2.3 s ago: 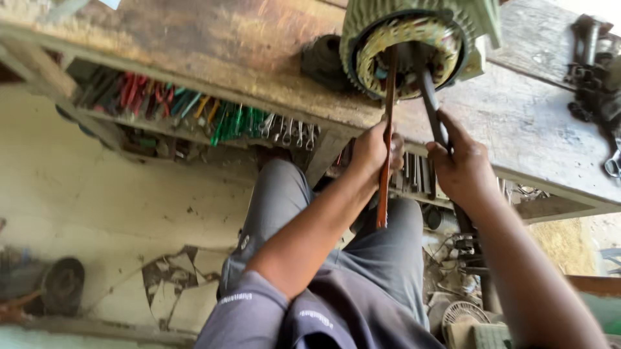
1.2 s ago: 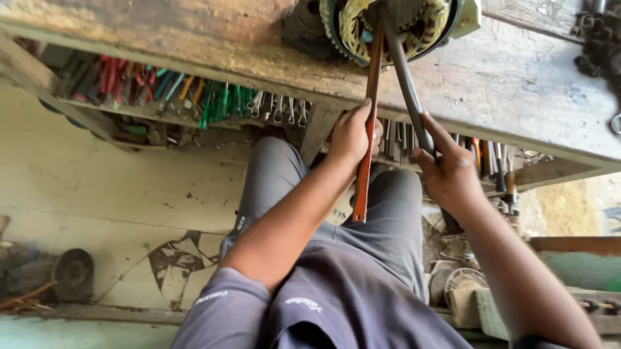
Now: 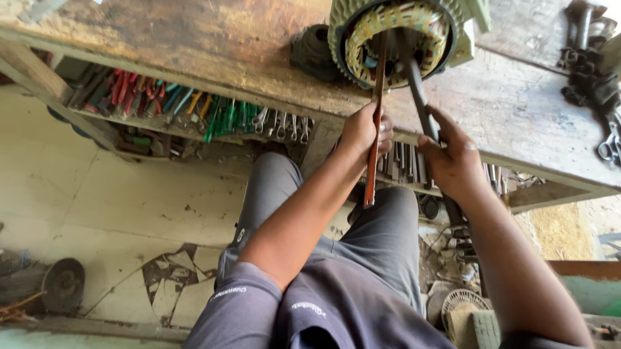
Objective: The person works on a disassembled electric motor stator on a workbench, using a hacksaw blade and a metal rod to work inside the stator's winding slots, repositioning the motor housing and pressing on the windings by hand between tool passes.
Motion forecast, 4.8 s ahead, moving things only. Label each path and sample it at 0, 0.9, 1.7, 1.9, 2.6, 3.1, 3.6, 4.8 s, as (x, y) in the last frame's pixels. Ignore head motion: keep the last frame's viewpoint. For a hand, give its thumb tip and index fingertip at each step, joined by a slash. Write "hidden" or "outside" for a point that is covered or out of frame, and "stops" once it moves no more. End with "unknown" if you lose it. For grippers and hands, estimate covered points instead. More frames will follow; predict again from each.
orange hacksaw blade: (376, 116) (386, 118) (388, 117) (387, 118) (390, 118) (389, 121) (395, 126) (401, 151)
dark metal rod: (432, 136) (441, 138) (435, 130) (435, 130) (440, 131) (432, 131) (434, 134) (444, 144)
left hand: (379, 102)/(381, 115) (384, 102)/(389, 120) (387, 106)/(392, 118) (386, 107)/(390, 120) (388, 102)/(393, 120) (387, 108)/(393, 123) (390, 112)/(398, 127) (392, 138)/(404, 151)
right hand: (421, 138)/(428, 105) (436, 157)/(446, 120) (432, 157)/(443, 120) (433, 158)/(443, 119) (438, 158)/(446, 122) (430, 157)/(435, 124) (436, 163)/(442, 128) (441, 158)/(447, 125)

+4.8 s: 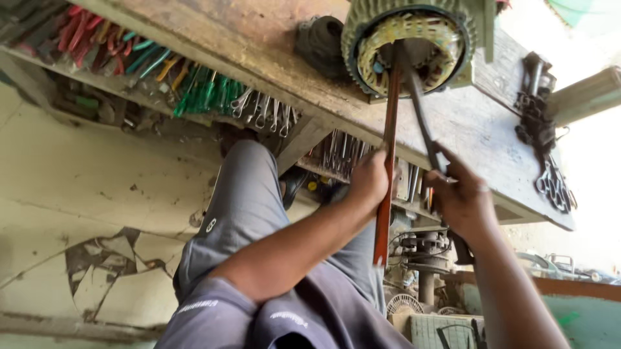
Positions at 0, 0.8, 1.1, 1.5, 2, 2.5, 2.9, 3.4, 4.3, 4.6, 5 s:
orange hacksaw blade: (389, 160) (390, 132) (393, 126) (388, 128) (391, 131) (395, 133) (392, 139) (387, 154) (353, 175) (338, 199) (426, 132)
dark metal rod: (433, 160) (439, 137) (433, 129) (433, 128) (457, 134) (438, 132) (439, 137) (432, 163) (451, 218) (451, 232) (459, 152)
left hand: (382, 146)/(393, 160) (386, 117)/(397, 135) (388, 113)/(398, 129) (389, 116)/(395, 130) (388, 117)/(399, 131) (393, 120)/(406, 133) (389, 125)/(400, 140) (383, 147)/(394, 161) (342, 173)/(335, 198) (312, 204)/(302, 224) (432, 133)/(417, 127)
right hand: (429, 172)/(438, 142) (433, 149)/(440, 118) (432, 144)/(440, 113) (432, 139)/(439, 106) (448, 148)/(459, 115) (433, 142)/(434, 114) (433, 155)/(440, 124) (427, 173)/(436, 145) (450, 272)/(460, 237) (443, 263)/(458, 238) (453, 162)/(469, 143)

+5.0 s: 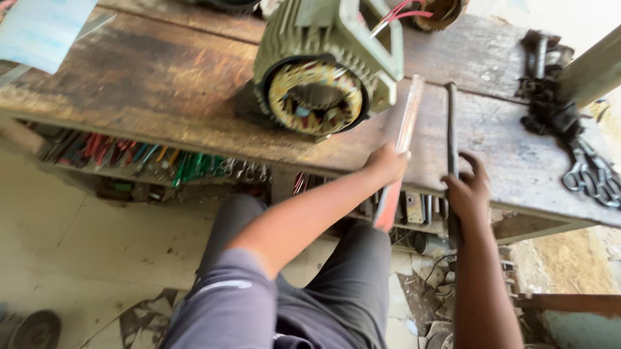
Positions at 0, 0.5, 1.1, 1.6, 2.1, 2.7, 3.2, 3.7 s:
orange hacksaw blade: (401, 153) (406, 122) stops
dark metal rod: (452, 165) (444, 125) (445, 134) stops
green finned motor stator housing: (325, 66) (325, 66) (319, 57) (324, 61) (360, 73) (370, 102) (351, 107) (288, 83)
left hand: (410, 153)/(397, 149) (395, 179)/(390, 150) (263, 41)/(262, 28) (267, 39)/(268, 27) (320, 48)/(313, 16) (359, 73)/(370, 29) (336, 79)/(353, 40) (274, 53)/(264, 22)
right hand: (445, 178)/(460, 153) (433, 146)/(445, 130) (327, 48)/(359, 17) (349, 54)/(376, 62) (413, 75)/(413, 87) (419, 145)/(416, 133) (393, 166)/(392, 151) (344, 111)/(336, 108)

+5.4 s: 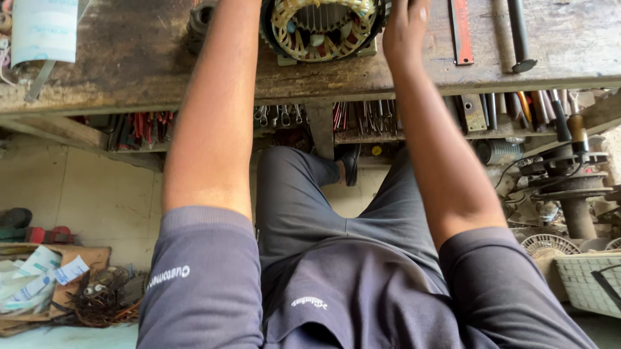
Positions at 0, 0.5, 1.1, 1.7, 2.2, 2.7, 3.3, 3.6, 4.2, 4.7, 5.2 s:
orange hacksaw blade: (458, 10) (458, 10) (458, 10) (420, 45) (385, 108) (349, 163) (291, 132) (308, 102) (321, 99) (323, 97) (326, 92)
dark metal rod: (515, 12) (515, 12) (515, 12) outside (493, 97) (460, 163) (369, 144) (363, 110) (361, 106) (363, 101) (359, 92)
green finned motor stator housing: (322, 17) (324, 10) outside stops
right hand: outside (297, 66)/(303, 41) (442, 72)/(459, 53) (494, 8)/(511, 2) (470, 125)/(472, 121) (447, 210)/(456, 179) (376, 185)/(382, 143) (365, 149)/(375, 107) (358, 120)/(365, 81) (356, 112)/(361, 74) (358, 110)/(364, 68)

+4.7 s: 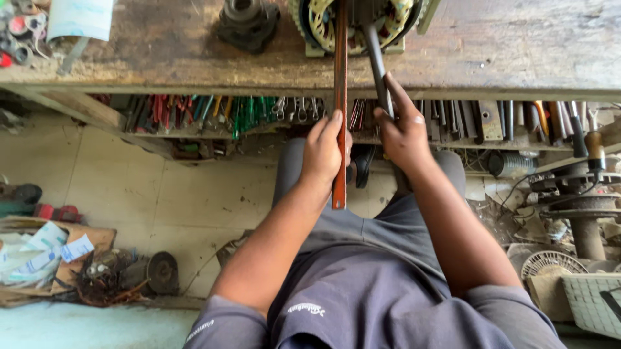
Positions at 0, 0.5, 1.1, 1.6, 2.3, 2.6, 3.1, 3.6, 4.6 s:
dark metal rod: (384, 102) (380, 93) (383, 97) (391, 109) (393, 112) (390, 112) (387, 109) (391, 99) (403, 110)
left hand: (337, 113)/(345, 129) (339, 108)/(347, 124) (331, 111)/(339, 130) (346, 108)/(352, 124) (347, 102)/(355, 120) (346, 101)/(354, 120) (346, 101)/(355, 119) (345, 108)/(355, 126) (348, 109)/(357, 125)
right hand: (375, 112)/(384, 74) (378, 110)/(388, 69) (375, 122)/(388, 82) (393, 144)/(402, 107) (395, 147)/(407, 108) (393, 147)/(403, 109) (391, 147)/(402, 110) (396, 139)/(402, 104) (408, 150)/(419, 114)

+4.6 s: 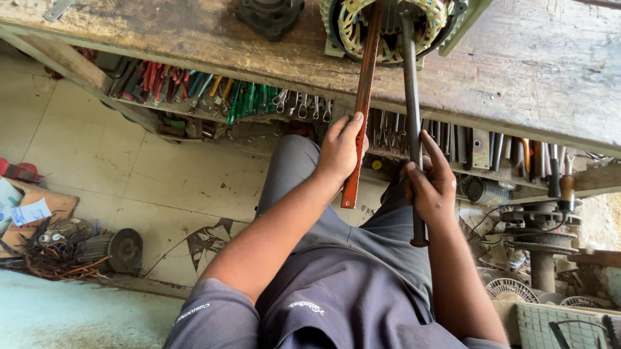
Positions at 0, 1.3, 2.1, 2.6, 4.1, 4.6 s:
dark metal rod: (413, 126) (407, 124) (401, 100) (407, 95) (413, 106) (404, 100)
right hand: (409, 165)/(425, 132) (405, 166)/(419, 132) (396, 120)/(413, 86) (400, 110)/(413, 79) (410, 134)/(424, 100) (413, 130)/(423, 95)

